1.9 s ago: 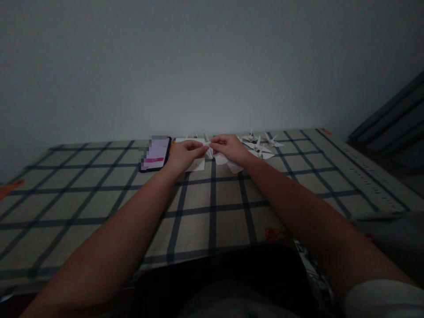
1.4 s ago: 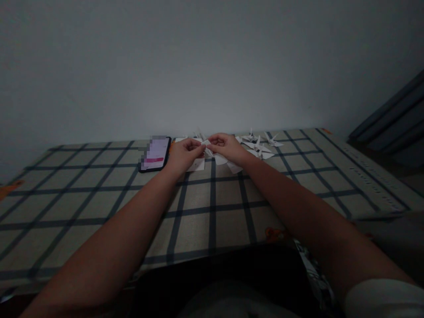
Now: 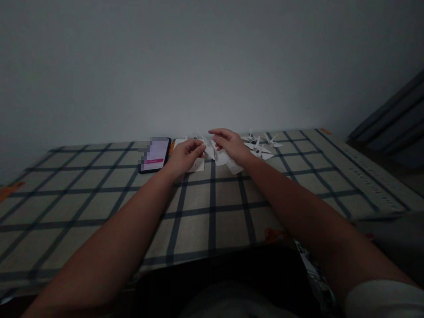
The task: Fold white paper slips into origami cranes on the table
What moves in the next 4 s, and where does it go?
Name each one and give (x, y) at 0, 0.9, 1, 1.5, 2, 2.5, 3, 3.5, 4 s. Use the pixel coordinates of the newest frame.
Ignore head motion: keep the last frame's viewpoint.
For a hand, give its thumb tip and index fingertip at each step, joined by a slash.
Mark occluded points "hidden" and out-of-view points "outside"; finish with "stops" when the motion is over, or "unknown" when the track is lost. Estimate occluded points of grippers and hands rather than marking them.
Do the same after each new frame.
left hand: (209, 147)/(205, 151) (206, 148)/(207, 147) (208, 148)/(208, 147) (205, 148)/(206, 146) (205, 149)/(204, 145) (208, 147)/(203, 147) (205, 149)/(203, 147) (207, 146)/(200, 141) (207, 145)/(204, 147)
right hand: (212, 138)/(208, 137) (207, 145)/(210, 146) (208, 145)/(209, 146) (207, 146)/(207, 145) (207, 148)/(207, 142) (206, 146)/(207, 144) (209, 147)/(207, 145) (207, 144)/(206, 139) (208, 146)/(207, 144)

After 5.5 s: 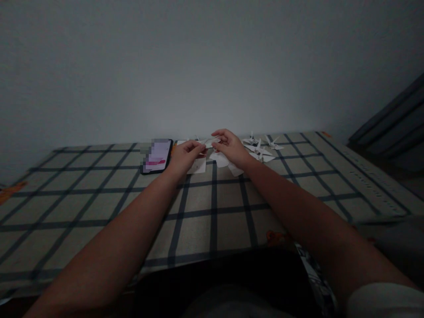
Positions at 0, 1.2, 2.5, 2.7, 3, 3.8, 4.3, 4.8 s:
right hand: (212, 145)/(212, 136) (210, 146)/(211, 145) (212, 149)/(213, 146) (211, 151)/(212, 146) (210, 149)/(211, 147) (213, 151)/(213, 151) (210, 147)/(209, 150) (211, 146)/(207, 147)

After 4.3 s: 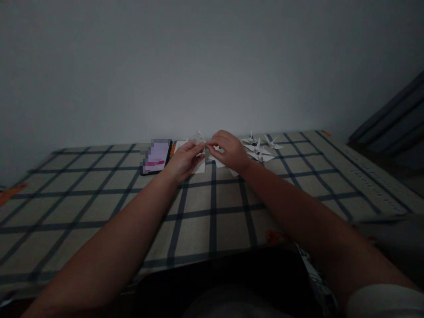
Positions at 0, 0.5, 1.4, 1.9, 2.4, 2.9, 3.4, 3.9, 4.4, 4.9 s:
white origami paper crane: (201, 141) (201, 141) (203, 142) (205, 144) (208, 145) stops
right hand: (208, 147)/(207, 150) (209, 146)/(205, 148) (212, 143)/(212, 144) (208, 147)/(211, 145) (215, 147)/(215, 147) (214, 148)/(214, 149) (215, 146)/(216, 149) (216, 145)/(219, 147) (216, 145)/(219, 147) (213, 147)/(215, 149)

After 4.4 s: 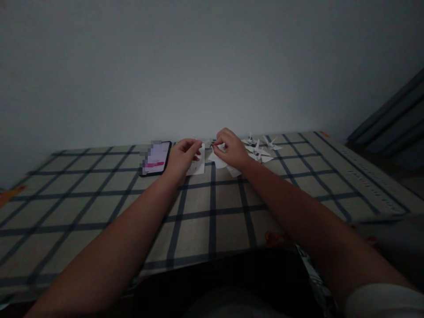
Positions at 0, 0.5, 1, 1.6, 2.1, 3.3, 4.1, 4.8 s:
left hand: (203, 143)/(200, 146) (209, 152)/(209, 151) (208, 149)/(207, 149) (206, 151)/(204, 153) (207, 154)/(203, 157) (205, 150)/(205, 149) (204, 148)/(205, 147) (204, 146)/(203, 149)
right hand: (215, 146)/(219, 148) (213, 149)/(215, 151) (213, 149)/(214, 152) (205, 156)/(209, 151) (209, 154)/(210, 154) (212, 145)/(215, 147) (211, 146)/(212, 147) (209, 145)/(209, 145)

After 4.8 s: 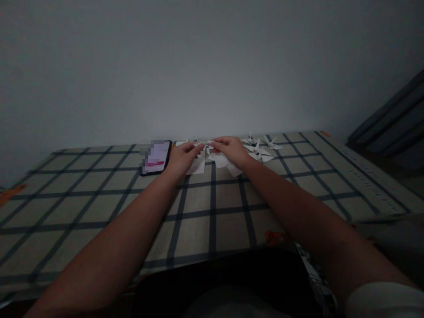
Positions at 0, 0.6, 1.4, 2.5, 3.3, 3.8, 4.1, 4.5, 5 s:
white origami paper crane: (207, 148) (207, 142) (206, 141) (206, 147) (204, 149) (201, 153) (202, 152) (203, 149) (205, 146)
left hand: (204, 146)/(203, 149) (197, 141)/(197, 145) (197, 146)/(197, 145) (203, 146)/(203, 146) (210, 152)/(207, 149) (210, 153)/(210, 148) (206, 147)/(205, 145) (200, 146)/(200, 145) (198, 145)/(200, 142)
right hand: (209, 144)/(209, 144) (213, 141)/(213, 141) (213, 138)/(214, 140) (209, 147)/(207, 138) (207, 150)/(205, 143) (207, 152)/(205, 144) (206, 149)/(203, 140) (207, 148)/(206, 142) (210, 144)/(209, 139)

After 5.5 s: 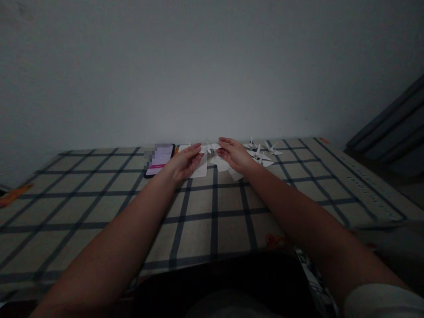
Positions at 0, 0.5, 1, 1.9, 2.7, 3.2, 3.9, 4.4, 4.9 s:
white origami paper crane: (210, 149) (203, 142) (211, 146) (276, 154) (273, 154) (265, 147) (275, 150) stops
left hand: (201, 149)/(200, 144) (198, 148)/(193, 140) (202, 147)/(203, 146) (223, 168)/(224, 165) (220, 168)/(222, 165) (216, 163)/(217, 160) (218, 163)/(219, 161) (264, 167)/(266, 163) (270, 167)/(273, 166)
right hand: (219, 143)/(220, 139) (222, 140)/(222, 140) (217, 143)/(218, 145) (280, 156)/(280, 156) (278, 155)/(279, 155) (271, 143)/(267, 139) (284, 151)/(288, 149) (284, 156)/(283, 158) (280, 157)/(277, 157)

